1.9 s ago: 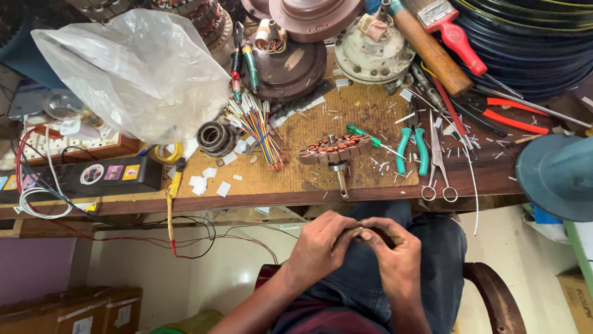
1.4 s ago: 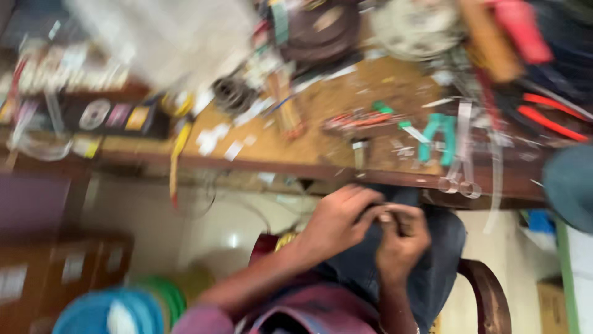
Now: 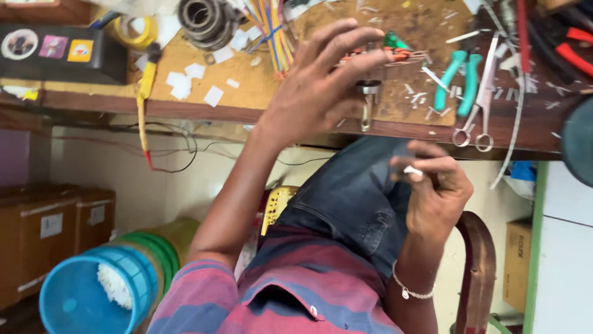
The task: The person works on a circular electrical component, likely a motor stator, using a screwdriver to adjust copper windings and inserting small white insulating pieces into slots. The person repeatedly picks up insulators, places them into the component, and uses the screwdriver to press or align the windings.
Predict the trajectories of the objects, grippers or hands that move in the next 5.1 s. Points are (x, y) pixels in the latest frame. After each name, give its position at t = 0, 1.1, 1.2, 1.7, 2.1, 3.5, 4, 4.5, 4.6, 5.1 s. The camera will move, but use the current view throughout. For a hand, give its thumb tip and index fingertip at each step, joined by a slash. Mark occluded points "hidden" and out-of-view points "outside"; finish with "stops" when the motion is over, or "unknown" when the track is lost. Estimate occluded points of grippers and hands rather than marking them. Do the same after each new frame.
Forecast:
motor stator with copper windings and shaft: (372, 61) (376, 39) (383, 38) (400, 46) (404, 45) (370, 84) (361, 79) stops
small white insulating paper piece: (412, 172) (388, 51) (389, 49) (402, 60) (406, 57) hidden hidden hidden hidden hidden
left hand: (361, 105)/(381, 55) (370, 58)/(386, 19) (370, 60)/(386, 23) (382, 73)/(388, 39) (388, 71)/(386, 42) (355, 113)/(376, 65) (351, 110)/(349, 68) (356, 112)/(360, 75) stops
right hand: (412, 166)/(419, 165) (403, 56)/(401, 50) (402, 51)/(404, 46) (415, 66)/(411, 61) (412, 66)/(408, 56) (372, 94)/(395, 79) (358, 102)/(384, 78) (369, 96)/(389, 87) (371, 95)/(390, 88) (366, 97)/(390, 80)

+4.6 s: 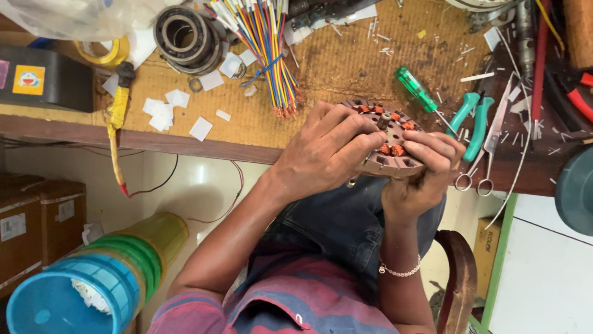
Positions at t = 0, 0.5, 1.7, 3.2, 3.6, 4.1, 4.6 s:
motor stator with copper windings and shaft: (386, 139) (385, 139) (397, 144) (408, 145) (413, 143) (423, 144) (427, 146)
green-handled screwdriver: (420, 93) (420, 93) (420, 93) (545, 95) (574, 185) (496, 234) (488, 230)
left hand: (368, 165)/(381, 135) (365, 169)/(379, 133) (384, 162)/(391, 137) (381, 160)/(408, 133) (380, 158)/(408, 142) (396, 168)/(421, 140) (396, 164)/(425, 141)
right hand: (391, 158)/(411, 146) (382, 152)/(412, 137) (398, 157)/(418, 145) (518, 109)/(552, 84) (580, 202)/outside (471, 213)/(532, 217) (458, 204)/(496, 216)

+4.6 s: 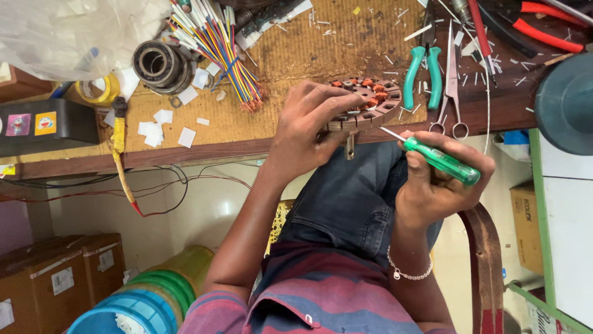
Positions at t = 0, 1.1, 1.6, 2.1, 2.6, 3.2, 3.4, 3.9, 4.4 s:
motor stator with copper windings and shaft: (365, 102) (367, 100) (367, 101) (365, 104) (368, 106) (365, 104) (364, 105) (358, 105) (341, 117)
green-handled screwdriver: (435, 158) (415, 164) (409, 175) (488, 156) (451, 137) (447, 123) (431, 151) (389, 164) (497, 161)
left hand: (349, 129)/(359, 97) (350, 125)/(363, 105) (354, 128)/(365, 107) (366, 132)/(368, 73) (364, 136)/(381, 96) (359, 137)/(378, 103) (357, 137)/(373, 104) (363, 138)/(367, 109) (323, 146)/(335, 117)
right hand: (412, 147)/(451, 149) (378, 145)/(395, 136) (371, 152)/(392, 141) (449, 140)/(466, 127) (412, 127)/(428, 118) (404, 121)/(422, 112) (391, 139)/(411, 126) (363, 146)/(379, 133) (476, 161)/(477, 144)

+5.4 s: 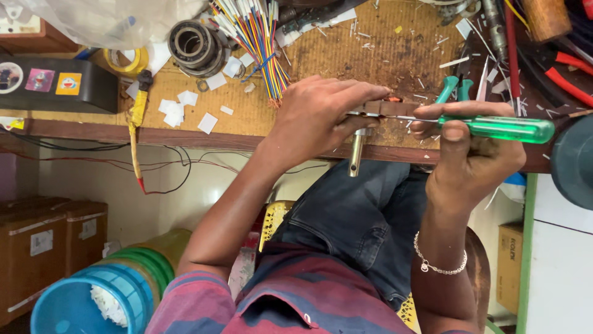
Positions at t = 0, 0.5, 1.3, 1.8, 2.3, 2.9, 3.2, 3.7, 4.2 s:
motor stator with copper windings and shaft: (374, 109) (366, 102) (365, 91) (364, 98) (375, 90) (377, 98) (377, 100) (378, 94) (379, 93)
green-handled screwdriver: (486, 127) (452, 131) (480, 110) (446, 139) (463, 68) (393, 59) stops
left hand: (374, 128)/(383, 90) (368, 121)/(376, 86) (359, 110)/(368, 71) (356, 114)/(366, 78) (360, 108)/(371, 72) (352, 115)/(368, 84) (352, 113)/(369, 85) (357, 111)/(378, 79) (360, 107)/(377, 74)
right hand: (450, 120)/(449, 109) (418, 129)/(425, 112) (452, 107)/(452, 93) (412, 116)/(422, 109) (438, 69)/(456, 62) (394, 122)/(407, 85) (381, 120)/(385, 74) (390, 116)/(385, 65) (384, 111)/(382, 60)

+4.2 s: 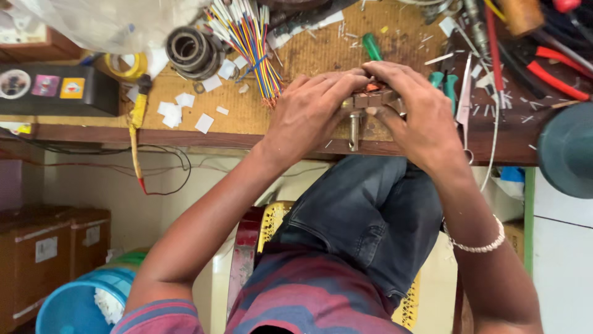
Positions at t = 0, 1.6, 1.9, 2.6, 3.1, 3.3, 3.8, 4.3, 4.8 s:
motor stator with copper windings and shaft: (367, 96) (355, 108) stops
steel scissors: (463, 107) (463, 107) (463, 107) (463, 107) (469, 156) (474, 195) (379, 212) (379, 211) (477, 142)
small white insulating paper piece: (184, 100) (184, 100) (196, 117) (221, 150) (308, 191) (357, 187) (388, 182) (388, 181) (379, 198)
white square of insulating paper: (204, 123) (214, 124) (227, 114) stops
left hand: (350, 110)/(364, 76) (232, 146)/(211, 122) (222, 119)/(194, 93) (214, 156)/(216, 153) (300, 189)/(307, 183) (350, 188)/(356, 177) (384, 179)/(385, 175) (387, 176)/(387, 176) (373, 194)/(380, 189)

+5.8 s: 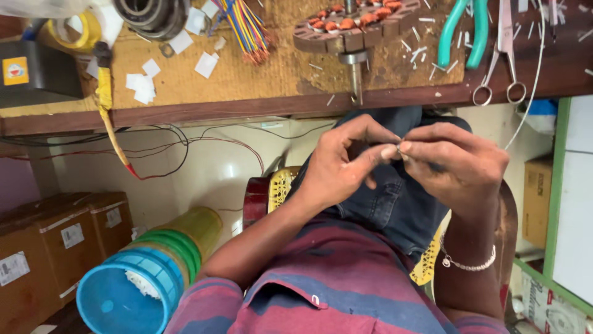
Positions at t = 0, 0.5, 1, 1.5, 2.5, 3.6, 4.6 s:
motor stator with copper windings and shaft: (354, 28) (354, 28) (354, 28) (354, 28) (354, 28) (354, 28) (390, 13)
small white insulating paper piece: (399, 149) (395, 150) (390, 151) (386, 151) (370, 157) (462, 153) (410, 30)
left hand: (391, 150)/(395, 144) (382, 141)/(386, 131) (392, 147)/(398, 134) (380, 152)/(382, 147) (370, 173)/(371, 156) (368, 131)/(374, 64) (381, 39)/outside
right hand: (402, 149)/(411, 143) (396, 134)/(403, 129) (407, 137)/(415, 129) (387, 146)/(399, 148) (371, 156)/(378, 147) (464, 162)/(463, 147) (424, 25)/(423, 22)

